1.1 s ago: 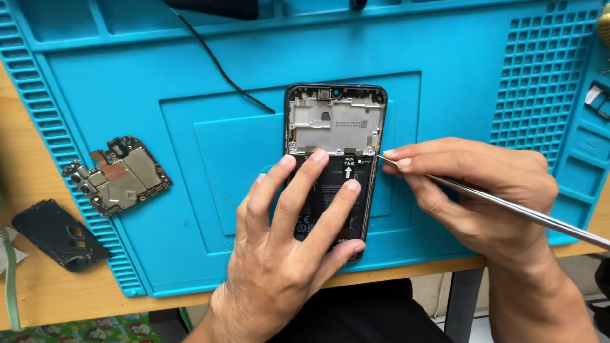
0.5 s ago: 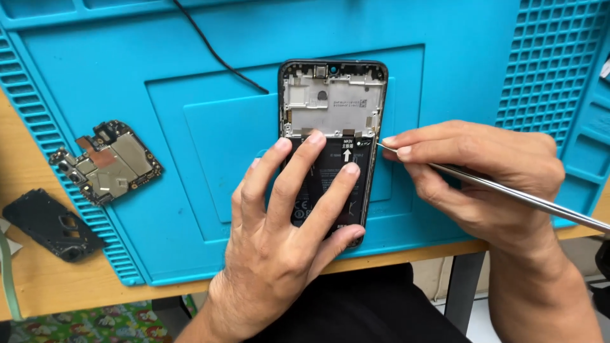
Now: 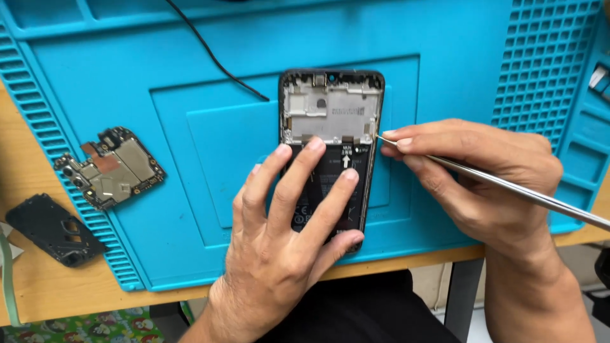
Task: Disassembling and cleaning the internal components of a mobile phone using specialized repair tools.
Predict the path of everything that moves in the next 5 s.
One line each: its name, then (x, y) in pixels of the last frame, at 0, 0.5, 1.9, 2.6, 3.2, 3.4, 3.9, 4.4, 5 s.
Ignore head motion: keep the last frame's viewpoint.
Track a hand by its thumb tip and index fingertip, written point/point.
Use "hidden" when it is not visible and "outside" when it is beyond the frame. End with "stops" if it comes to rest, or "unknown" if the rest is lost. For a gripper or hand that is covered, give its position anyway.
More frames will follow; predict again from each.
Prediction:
long thin metal pry tool: (496, 182) (497, 182) (496, 163) (496, 161) (497, 156) (503, 155) (504, 157) (497, 162) (496, 183)
right hand: (404, 154)/(403, 146) (401, 152)/(400, 145) (405, 141)/(397, 145) (407, 140)/(401, 144) (410, 137)/(404, 138) (411, 134)/(405, 132) (409, 139)/(404, 141) (405, 143)/(399, 149) (402, 162)/(396, 166)

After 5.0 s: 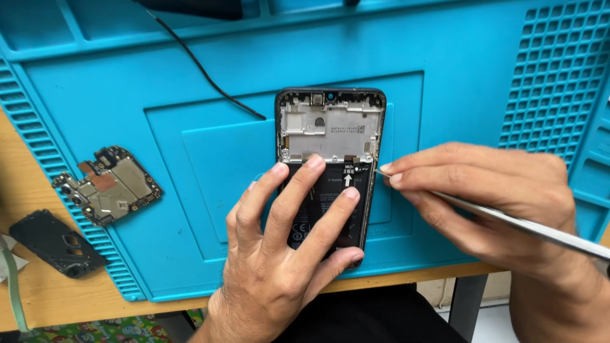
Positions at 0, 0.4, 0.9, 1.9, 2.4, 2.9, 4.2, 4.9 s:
long thin metal pry tool: (496, 215) (485, 213) (490, 214) (489, 237) (487, 245) (482, 245) (488, 244) (479, 264)
right hand: (399, 187)/(393, 191) (399, 193)/(393, 195) (398, 194)/(393, 195) (395, 207)/(391, 208) (395, 214)/(390, 216) (391, 221)/(387, 220) (396, 217)/(392, 219) (388, 235)/(386, 237)

